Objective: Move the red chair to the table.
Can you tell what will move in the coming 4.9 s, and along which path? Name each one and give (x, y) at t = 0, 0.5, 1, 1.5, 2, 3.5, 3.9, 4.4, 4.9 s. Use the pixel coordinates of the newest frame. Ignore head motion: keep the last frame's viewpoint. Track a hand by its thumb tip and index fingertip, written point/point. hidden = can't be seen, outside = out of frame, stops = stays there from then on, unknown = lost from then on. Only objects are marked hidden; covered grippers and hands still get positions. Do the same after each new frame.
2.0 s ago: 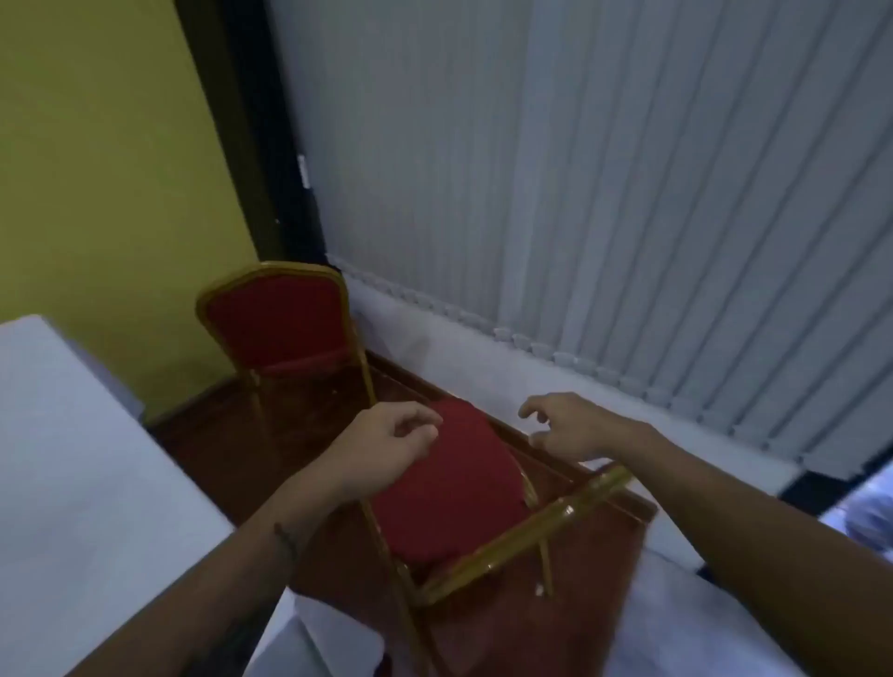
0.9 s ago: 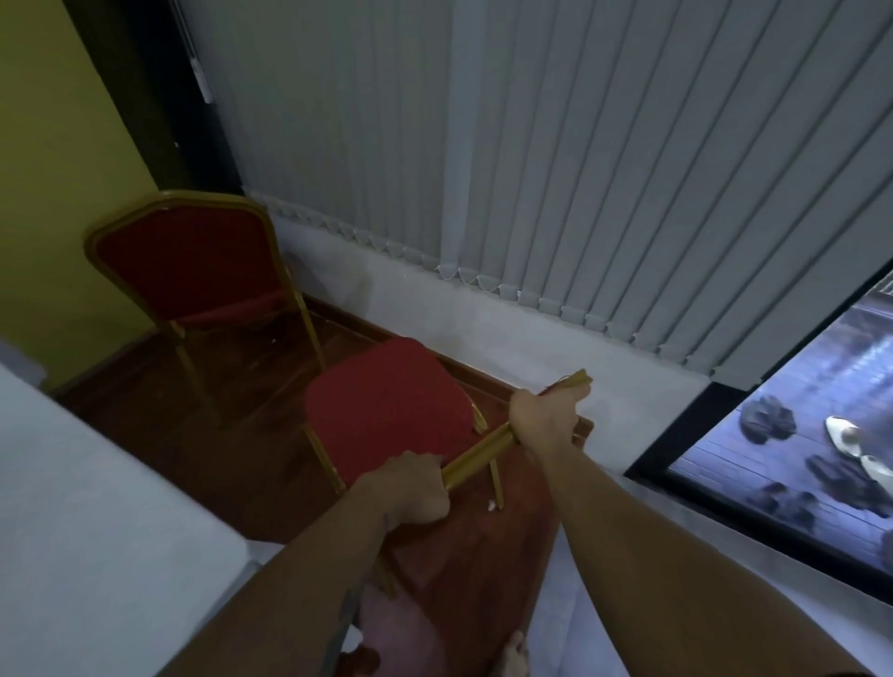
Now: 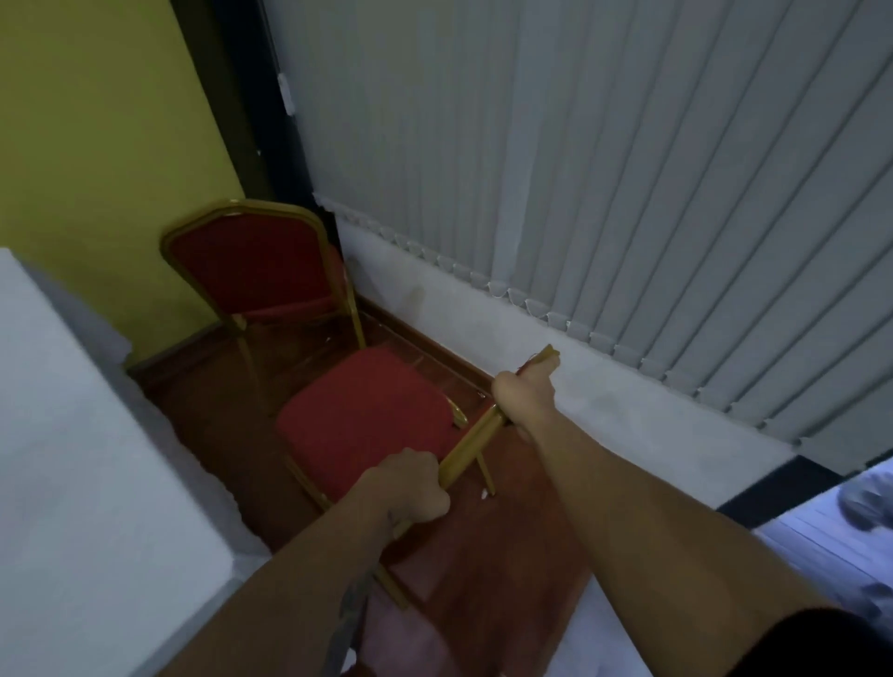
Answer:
red chair with gold frame: (384, 433) (332, 431) (304, 399) (332, 383) (368, 375) (320, 338) (297, 334) (289, 337) (216, 285)
red chair with gold frame: (265, 279) (265, 279) (265, 279) (265, 279) (265, 279) (265, 279) (265, 279) (265, 279) (270, 300)
left hand: (437, 498)/(428, 493) (420, 471)/(406, 472) (377, 430)/(361, 431) (379, 421)/(374, 398) (426, 393)/(406, 385) (388, 323)/(370, 336) (363, 314)/(346, 327) (352, 308)/(330, 328) (277, 234)/(266, 236)
right hand: (505, 385)/(561, 354) (443, 357)/(479, 318) (386, 322)/(414, 288) (377, 326)/(414, 291) (397, 307)/(413, 276) (325, 266)/(313, 243) (296, 266)/(284, 242) (278, 259)/(272, 255) (302, 205)/(287, 203)

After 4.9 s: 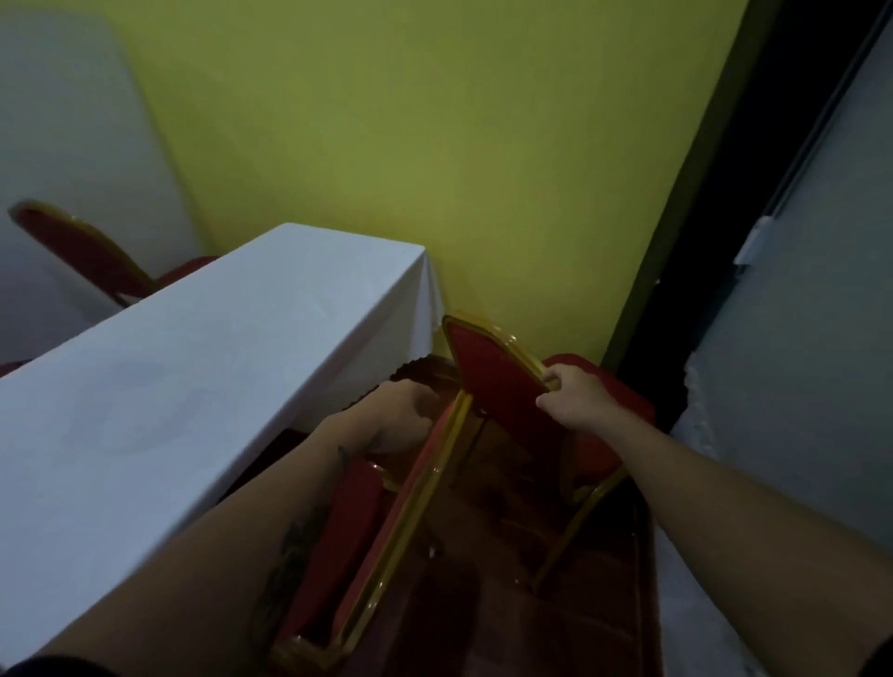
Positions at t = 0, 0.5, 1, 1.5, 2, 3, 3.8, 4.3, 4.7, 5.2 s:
red chair with gold frame: (530, 412) (550, 413) (542, 419) (521, 405) (514, 402) (523, 418) (530, 412) (496, 401) (526, 402) (536, 393)
left hand: (429, 420)/(440, 405) (517, 349)/(525, 321) (513, 352)/(508, 350) (494, 367)/(492, 360) (483, 363)/(485, 356) (481, 346)/(492, 338) (500, 330)/(501, 327) (471, 329)/(473, 329) (536, 353)/(533, 350) (567, 360)/(558, 361)
right hand: (540, 400)/(538, 380) (541, 399)/(547, 372) (544, 405)/(535, 394) (536, 405)/(519, 394) (531, 402)/(515, 392) (598, 389)/(565, 380) (614, 371)/(591, 368) (578, 355)/(555, 353) (637, 366)/(631, 352) (631, 325)/(628, 345)

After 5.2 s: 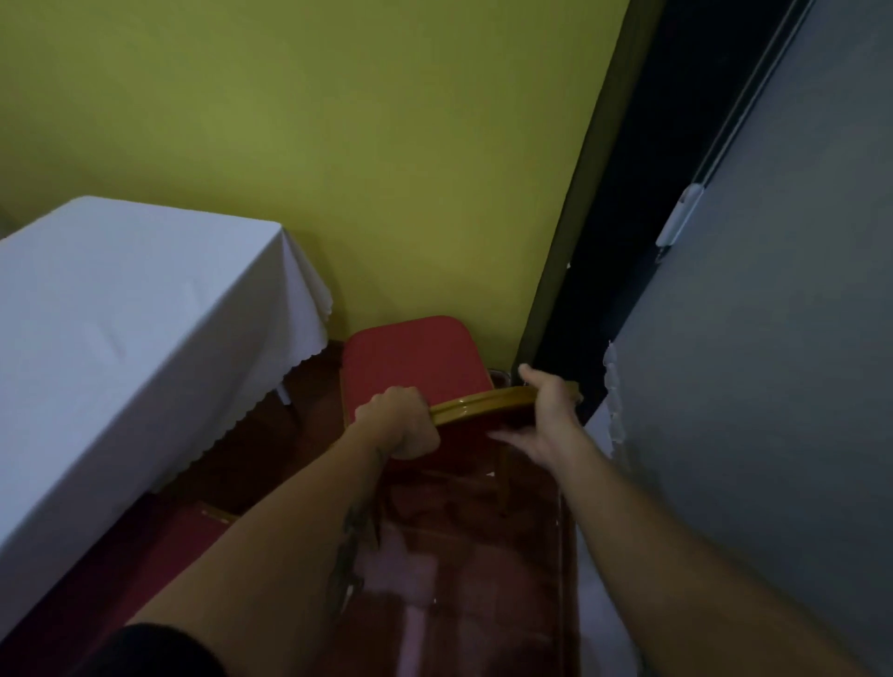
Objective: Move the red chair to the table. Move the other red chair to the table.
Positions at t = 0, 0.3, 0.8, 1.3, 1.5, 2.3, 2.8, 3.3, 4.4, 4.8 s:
red chair with gold frame: (440, 398) (435, 401) (421, 435) (380, 455) (358, 449) (298, 424) (269, 405) (242, 388) (221, 389) (221, 389)
left hand: (424, 438)/(419, 427) (389, 452)/(388, 445) (443, 506)/(438, 492) (447, 521)/(443, 502) (451, 509)/(442, 487) (393, 426)/(385, 416) (357, 400)/(347, 389) (305, 385)/(300, 378) outside unknown
right hand: (514, 370)/(516, 387) (474, 389)/(497, 397) (499, 427)/(529, 429) (490, 438)/(511, 421) (475, 415)/(490, 401) (395, 348)/(406, 337) (356, 325)/(371, 313) (311, 315)/(327, 302) (28, 572)/(51, 554) outside

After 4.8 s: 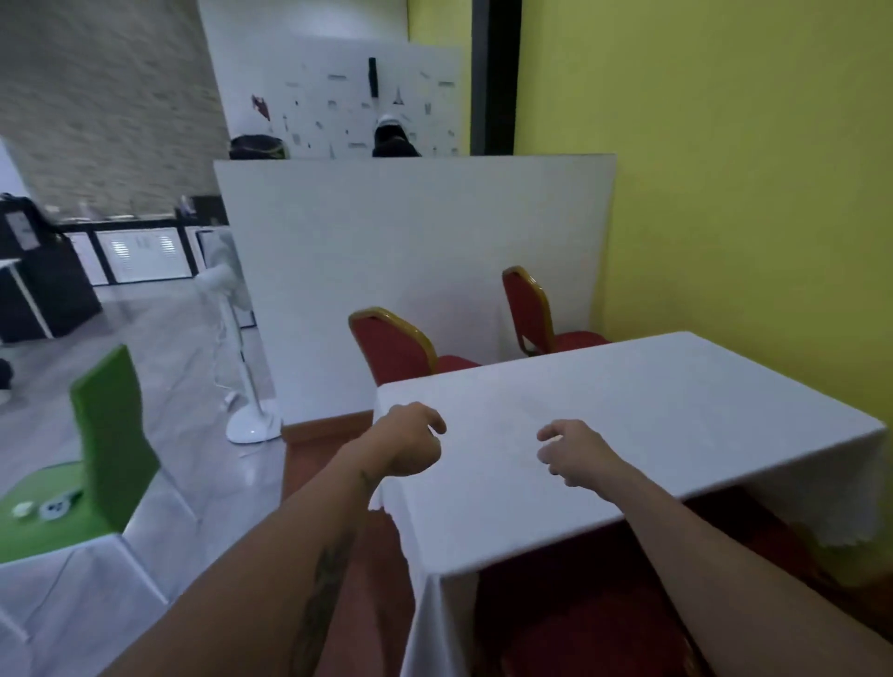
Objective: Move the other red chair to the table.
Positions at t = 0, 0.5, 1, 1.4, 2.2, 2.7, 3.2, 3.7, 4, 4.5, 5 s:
red chair with white legs: (402, 356) (402, 356) (399, 363) (410, 370) (435, 375) (437, 374) (441, 380) (447, 383) (445, 389) stops
left hand: (424, 440)/(446, 432) (330, 339)/(344, 337) (328, 304)/(333, 304) (333, 298)/(339, 299) (381, 310)/(384, 317) (381, 301)/(384, 310) (385, 299)/(382, 298) (396, 296)/(401, 300) (400, 292)/(414, 298) (407, 288)/(420, 281) (397, 288)/(410, 285)
right hand: (547, 453)/(538, 442) (432, 352)/(427, 345) (393, 323)/(392, 319) (379, 320)/(392, 312) (396, 332)/(405, 332) (377, 324)/(386, 326) (367, 326)/(372, 326) (363, 316)/(370, 319) (359, 308)/(367, 313) (362, 309)/(372, 314) (360, 305)/(366, 307)

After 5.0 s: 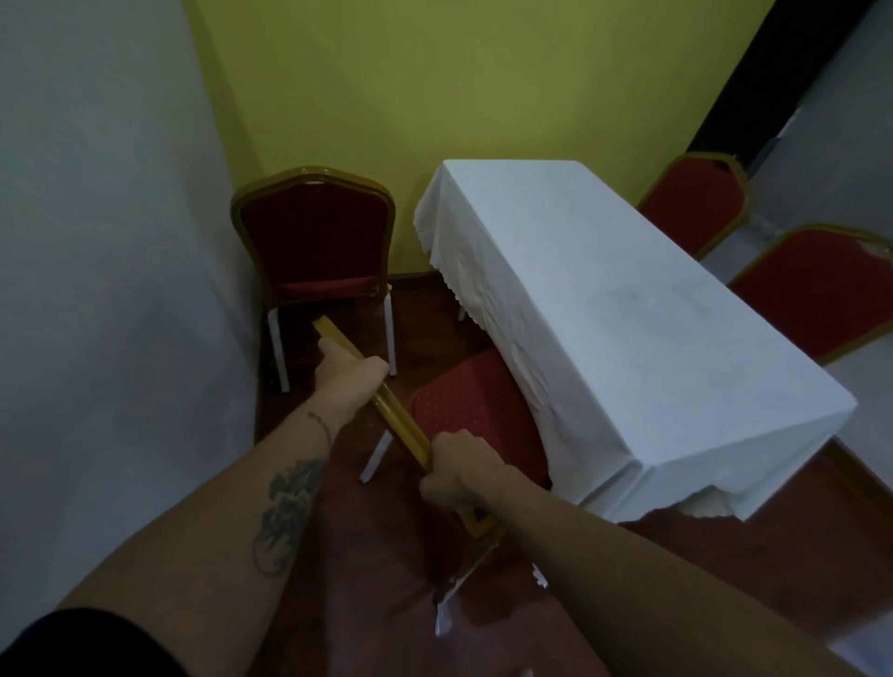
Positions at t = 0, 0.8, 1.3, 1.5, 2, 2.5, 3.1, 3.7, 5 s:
red chair with white legs: (449, 419) (450, 405) (469, 386) (459, 384) (454, 359) stops
red chair with white legs: (321, 248) (321, 248) (321, 248) (321, 248) (321, 248) (333, 245) (333, 259) (351, 277) (395, 287)
left hand: (378, 369)/(330, 345) (375, 324)/(335, 298) (425, 293)/(383, 264) (441, 285)/(395, 263) (358, 201)/(354, 195) (309, 177)/(310, 161) (295, 190)/(309, 194) (263, 188)/(240, 185) (303, 174)/(303, 177)
right hand: (426, 484)/(437, 469) (400, 430)/(418, 397) (442, 383)/(458, 368) (455, 356)/(468, 345) (437, 236)/(436, 230) (366, 188)/(370, 167) (355, 203)/(353, 183) (333, 229)/(342, 222) (303, 221)/(322, 196)

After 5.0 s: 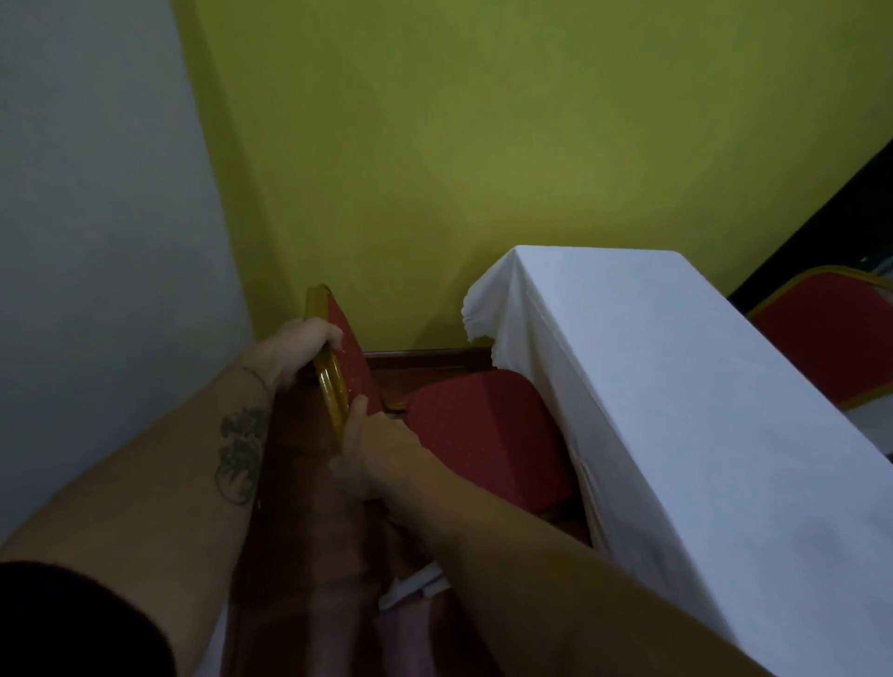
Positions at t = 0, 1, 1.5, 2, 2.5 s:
red chair with white legs: (533, 589) (533, 589) (533, 589) (566, 604) (558, 625)
red chair with white legs: (440, 426) (484, 375) (499, 407) (538, 456) (526, 440)
left hand: (341, 352)/(339, 349) (458, 291)/(419, 268) (496, 375)/(489, 363) (515, 439)/(519, 426) (512, 422)/(505, 399)
right hand: (335, 461)/(369, 390) (449, 391)/(465, 349) (479, 505)/(497, 477) (539, 657)/(561, 601) (552, 643)/(566, 584)

